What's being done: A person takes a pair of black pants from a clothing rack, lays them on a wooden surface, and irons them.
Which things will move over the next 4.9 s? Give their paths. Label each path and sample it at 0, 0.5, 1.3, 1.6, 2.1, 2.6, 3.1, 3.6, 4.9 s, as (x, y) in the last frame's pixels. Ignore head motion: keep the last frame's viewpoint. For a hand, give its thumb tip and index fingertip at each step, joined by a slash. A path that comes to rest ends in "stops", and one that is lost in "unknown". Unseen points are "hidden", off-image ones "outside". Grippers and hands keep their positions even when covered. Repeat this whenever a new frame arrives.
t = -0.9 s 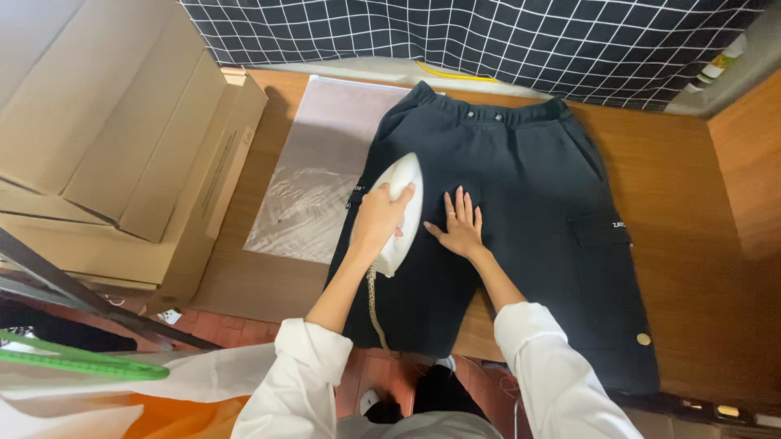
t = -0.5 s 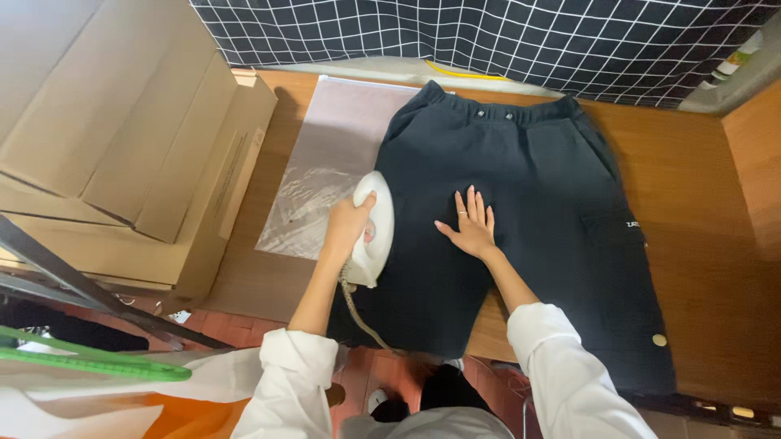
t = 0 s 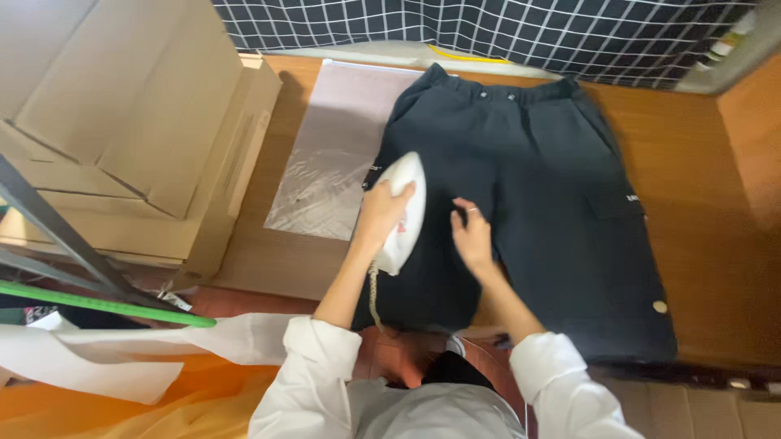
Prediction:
white electric iron: (398, 212) (378, 257) (422, 290) (420, 297) (369, 304) (446, 295) (676, 278) outside outside
left hand: (415, 187)/(401, 201) (393, 226)/(383, 240) (448, 262)/(429, 271) (443, 268)/(427, 277) (386, 277)/(372, 285) (469, 279)/(450, 294) (615, 247)/(596, 252) (548, 270)/(539, 258) (530, 297)/(510, 285)
right hand: (455, 212)/(455, 200) (434, 244)/(443, 227) (473, 276)/(467, 263) (458, 286)/(463, 275) (458, 284)/(463, 272) (483, 255)/(469, 257) (718, 261)/(696, 268) outside (765, 331)/outside

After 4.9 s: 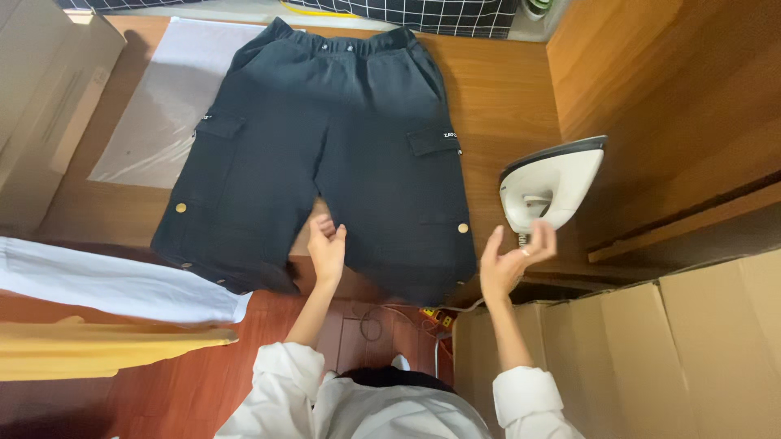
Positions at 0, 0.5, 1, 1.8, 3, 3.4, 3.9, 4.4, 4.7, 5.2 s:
black cargo pants: (323, 159) (326, 162) (325, 164) (328, 156) (337, 149) (338, 147) (332, 147) (328, 141) stops
left hand: (341, 227)/(326, 218) (354, 248)/(342, 239) (353, 243)/(348, 239) (340, 79)/(338, 88) (374, 80)/(371, 83) (369, 78)/(355, 89) (365, 99)/(356, 95) (401, 128)/(398, 110) (337, 119)/(333, 110) (221, 191)/(217, 187)
right hand: (501, 227)/(534, 222) (458, 249)/(476, 241) (465, 248)/(476, 251) (475, 86)/(476, 95) (458, 91)/(468, 96) (445, 84)/(472, 75) (453, 100)/(470, 97) (420, 117)/(424, 101) (408, 123)/(405, 113) (347, 193)/(344, 190)

